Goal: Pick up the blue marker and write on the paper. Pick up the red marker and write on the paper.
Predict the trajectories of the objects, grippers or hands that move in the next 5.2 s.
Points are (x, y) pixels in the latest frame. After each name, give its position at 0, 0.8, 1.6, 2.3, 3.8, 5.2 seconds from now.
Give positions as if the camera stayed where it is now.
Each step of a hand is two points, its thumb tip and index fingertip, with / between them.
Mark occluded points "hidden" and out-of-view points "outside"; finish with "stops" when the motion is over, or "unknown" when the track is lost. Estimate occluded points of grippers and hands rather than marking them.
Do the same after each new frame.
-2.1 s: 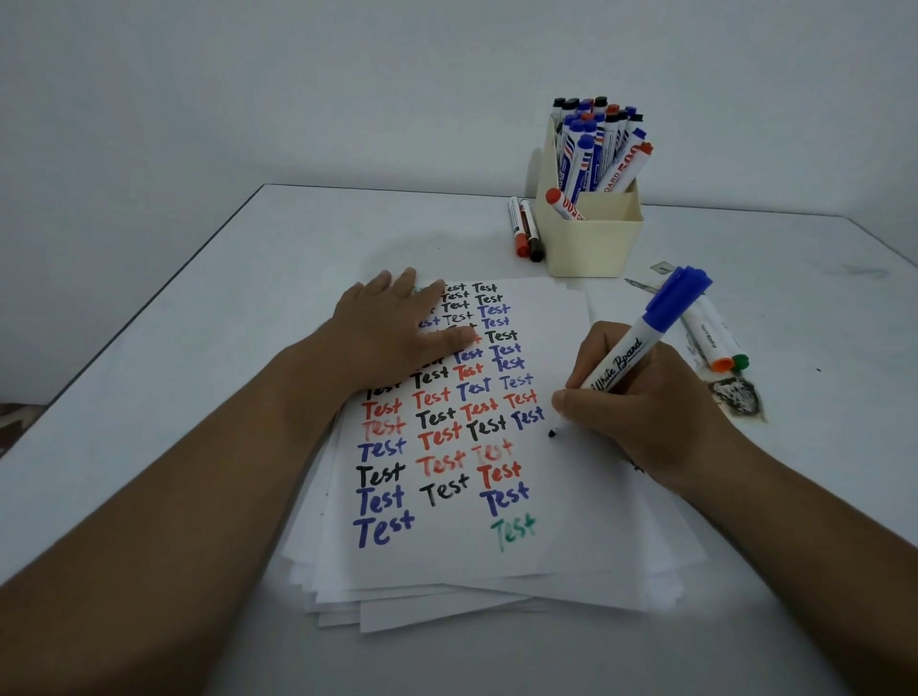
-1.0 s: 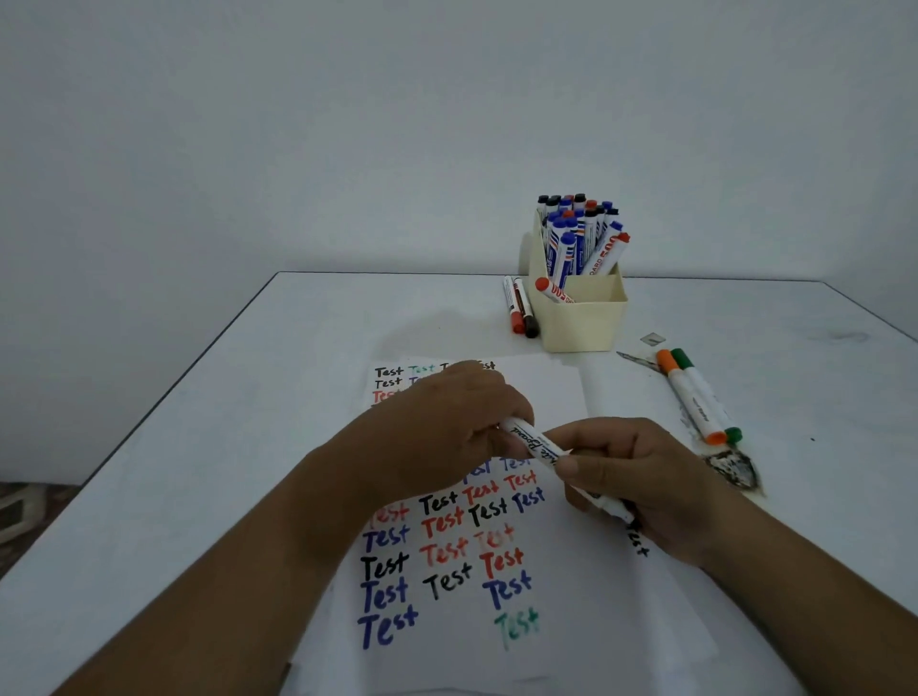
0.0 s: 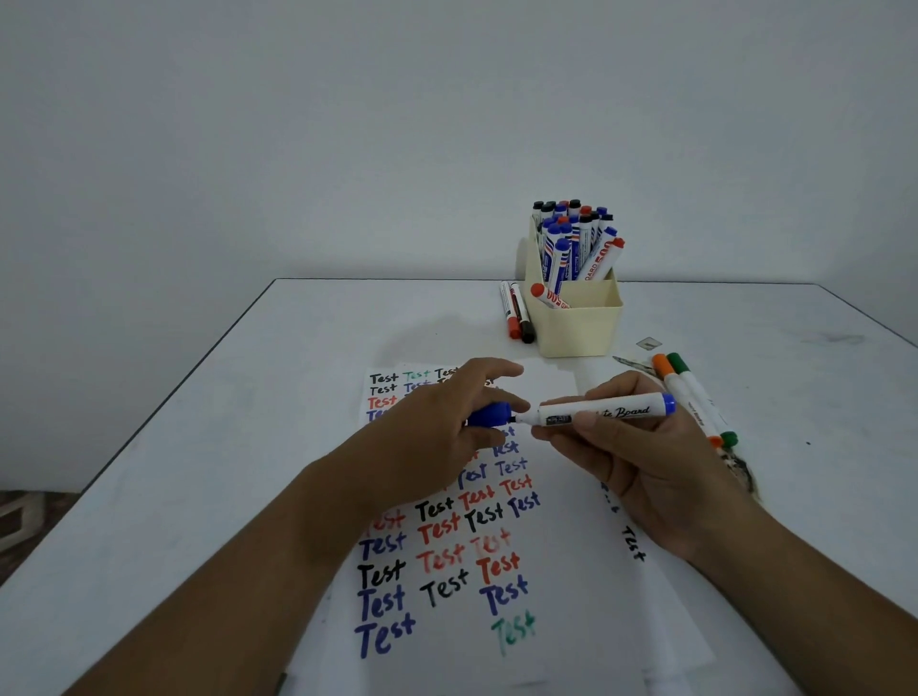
blue whiteboard marker: (595, 410) (580, 421) (560, 425) (675, 387) (690, 387) (690, 387)
red whiteboard marker: (508, 311) (508, 311) (508, 311) (508, 311) (508, 311) (468, 324)
left hand: (496, 429)/(515, 365) (521, 435)/(545, 375) (501, 421)/(522, 359) (470, 408)/(437, 363) (498, 347)/(494, 310) (440, 347)/(454, 361)
right hand: (580, 422)/(579, 402) (568, 431)/(579, 416) (555, 440)/(551, 411) (675, 398)/(691, 394) (542, 475)/(530, 408) (534, 371)/(535, 318)

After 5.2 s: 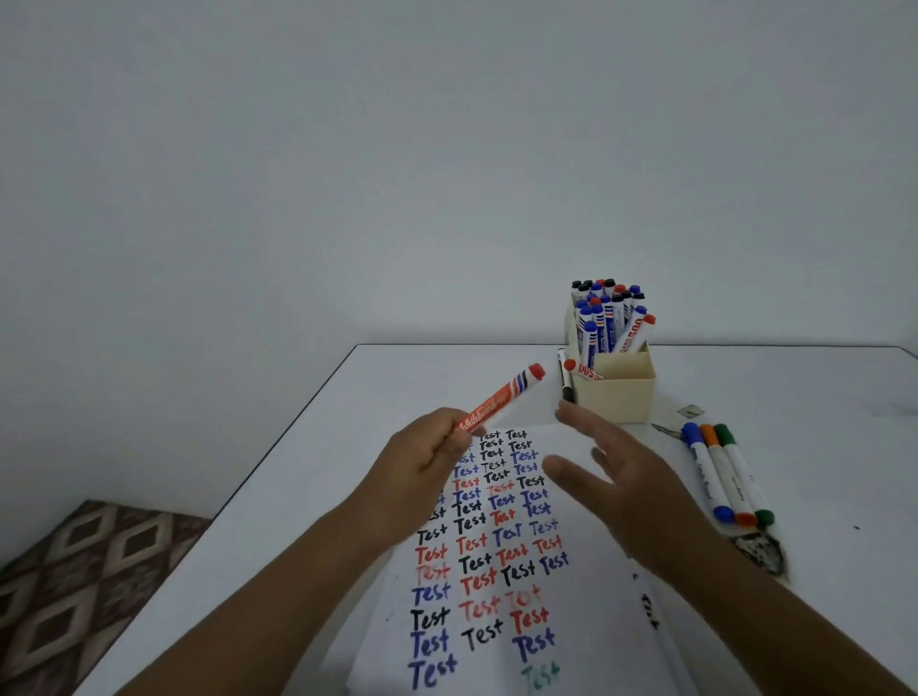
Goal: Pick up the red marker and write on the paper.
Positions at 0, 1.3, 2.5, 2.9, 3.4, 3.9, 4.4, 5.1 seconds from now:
red whiteboard marker: (498, 400) (578, 478) (475, 487) (493, 506) (545, 434) (608, 486) (598, 490) (607, 494)
left hand: (468, 424)/(483, 434) (380, 465)/(384, 447) (413, 481)/(433, 459) (429, 496)/(452, 488) (450, 490)/(453, 410) (477, 543)/(473, 468) stops
right hand: (541, 449)/(553, 398) (560, 482)/(549, 460) (487, 510)/(465, 460) (508, 528)/(477, 477) (536, 472)/(545, 465) (534, 542)/(559, 525) (529, 552)/(551, 546) (537, 549)/(558, 546)

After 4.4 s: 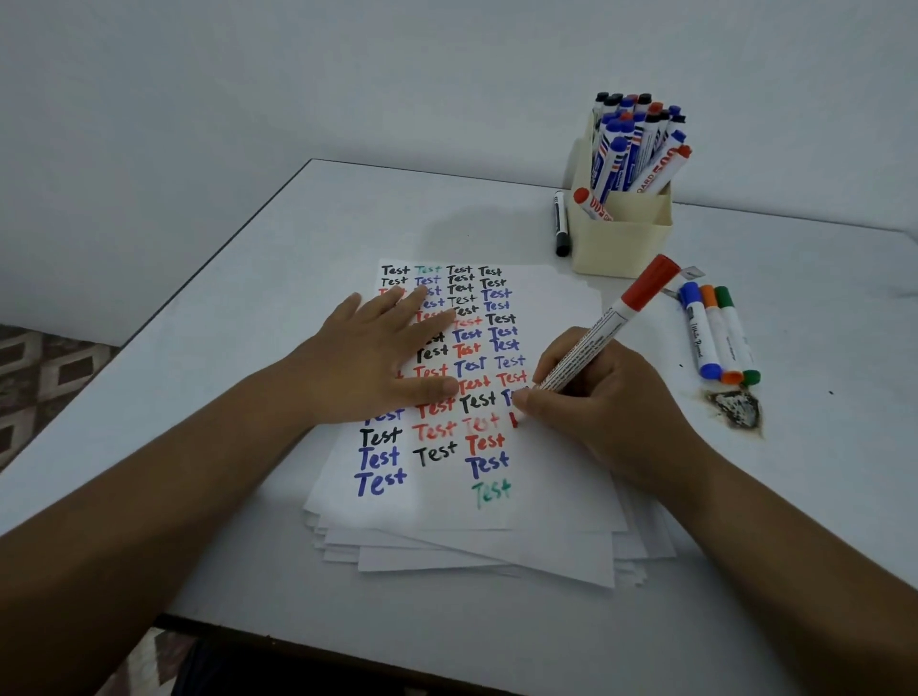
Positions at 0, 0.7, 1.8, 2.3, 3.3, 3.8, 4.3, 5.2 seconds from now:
red whiteboard marker: (597, 336) (605, 340) (614, 329) (602, 290) (629, 154) (620, 166) (576, 222) (703, 118)
left hand: (453, 381)/(452, 305) (452, 382)/(451, 306) (450, 381)/(450, 308) (442, 348)/(444, 275) (459, 242)/(465, 116) (442, 256)/(459, 240) (454, 246)/(475, 244) (450, 303)/(417, 253)
right hand: (514, 391)/(538, 387) (523, 389)/(546, 387) (535, 383)/(558, 381) (553, 349)/(564, 267) (612, 211)/(611, 193) (586, 196)/(607, 146) (527, 235)/(565, 206) (702, 110)/(747, 26)

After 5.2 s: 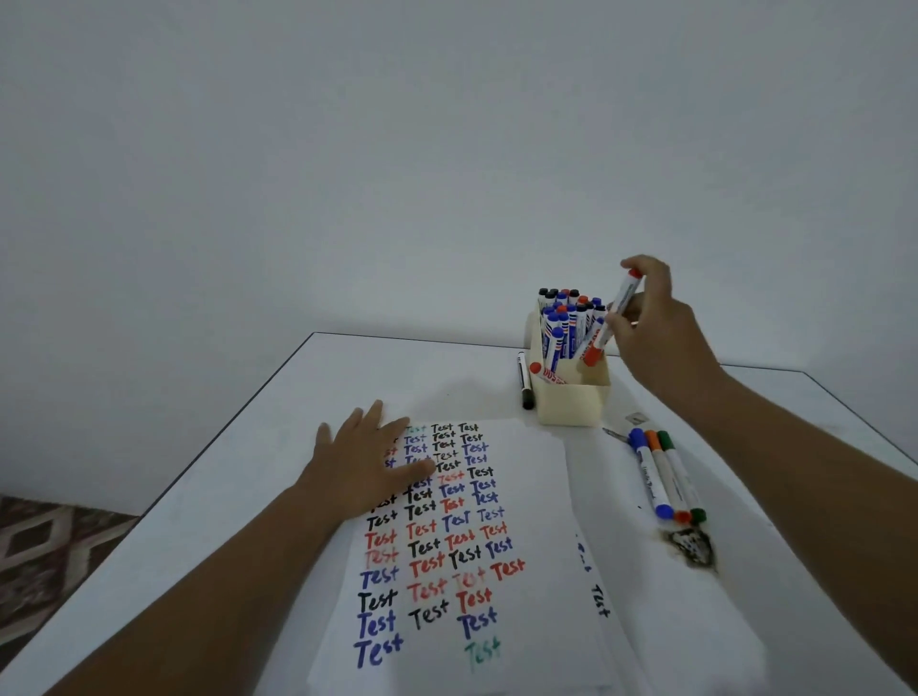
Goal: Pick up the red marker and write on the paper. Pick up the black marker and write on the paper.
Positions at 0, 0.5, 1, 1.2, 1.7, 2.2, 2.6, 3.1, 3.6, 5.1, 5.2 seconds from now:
red whiteboard marker: (612, 316) (576, 349) (537, 350) stops
black whiteboard marker: (525, 382) (525, 382) (525, 382) (514, 368) (481, 358) (446, 374) (444, 419) (478, 393) (513, 397) (484, 409) (484, 410)
left hand: (436, 461)/(405, 414) (432, 464)/(404, 414) (431, 465)/(404, 414) (431, 463)/(405, 413) (430, 462)/(404, 414) (428, 454)/(402, 406) (413, 428)/(411, 382) (446, 454)/(398, 352) (467, 416)/(472, 408) (448, 416)/(457, 393) (448, 414)/(458, 395)
right hand: (610, 313)/(625, 266) (586, 349)/(581, 311) (477, 396)/(510, 383) (477, 401)/(497, 405) (463, 382)/(465, 367) (463, 387)/(449, 368) (472, 435)/(466, 407) (478, 412)/(484, 401) (502, 411)/(512, 388) (508, 429)/(507, 399) (508, 430)/(505, 398)

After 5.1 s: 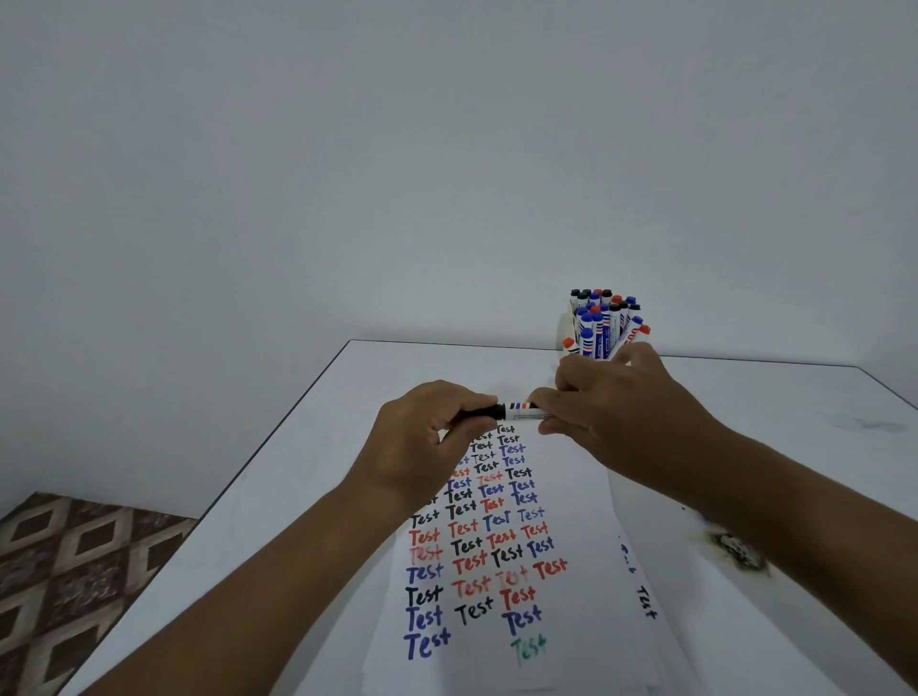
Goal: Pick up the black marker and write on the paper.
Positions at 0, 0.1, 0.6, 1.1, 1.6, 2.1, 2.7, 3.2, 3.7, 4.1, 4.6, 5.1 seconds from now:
black whiteboard marker: (522, 410) (522, 411) (520, 405) (523, 406) (612, 410) (625, 500) (617, 508) (629, 507) (638, 502) (638, 498) (626, 489) (531, 428)
left hand: (488, 418)/(495, 396) (488, 416)/(497, 397) (479, 394)/(497, 391) (490, 402)/(509, 398) (480, 510)/(472, 425) (468, 536)/(469, 465) (469, 537)/(470, 467) (469, 536)/(471, 468) (468, 535)/(470, 468) (467, 535)/(470, 468) (468, 530)/(466, 462) (487, 454)/(485, 387)
right hand: (546, 430)/(545, 400) (547, 430)/(543, 400) (540, 427)/(536, 397) (543, 430)/(544, 399) (572, 424)/(590, 413) (562, 548)/(576, 537) (554, 548)/(570, 544) (564, 544)/(579, 545) (572, 543)/(587, 546) (576, 541)/(591, 545) (575, 513)/(583, 461) (538, 472)/(529, 429)

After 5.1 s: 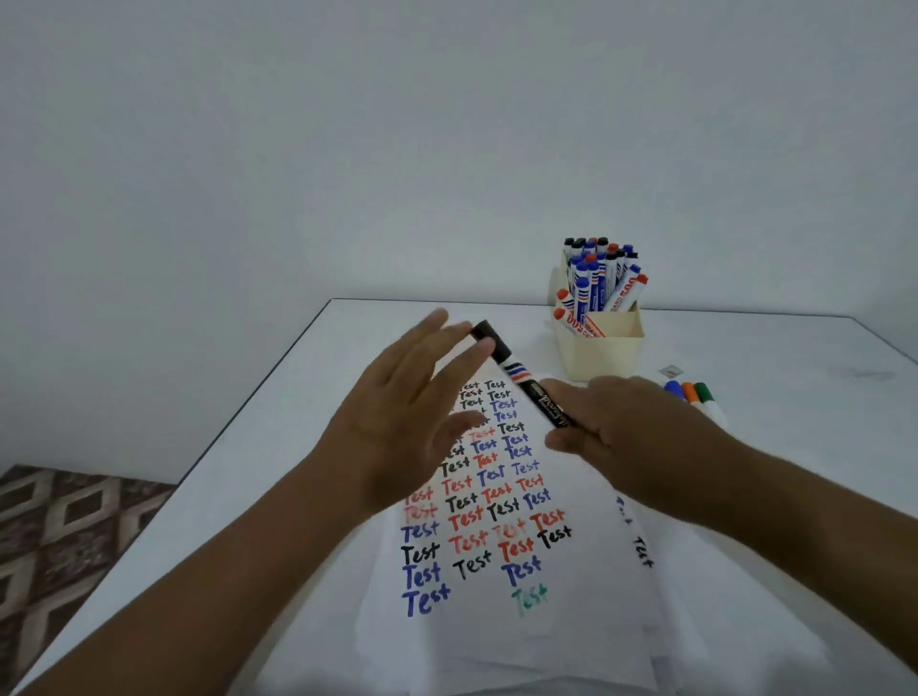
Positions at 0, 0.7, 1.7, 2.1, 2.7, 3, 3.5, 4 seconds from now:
black whiteboard marker: (525, 380) (515, 381) (572, 354) (576, 354) (591, 358) (667, 259) (616, 302) (601, 321)
left hand: (479, 408)/(476, 337) (504, 418)/(490, 343) (482, 394)/(497, 364) (482, 396)/(507, 406) (527, 425)/(506, 371) (469, 411)/(441, 377) (469, 425)/(435, 383) (469, 433)/(445, 384)
right hand: (533, 426)/(523, 382) (538, 392)/(531, 369) (546, 376)/(563, 345) (542, 382)/(565, 345) (592, 357)/(620, 305) (664, 254)/(698, 190) (619, 299)/(614, 268) (672, 350)/(690, 311)

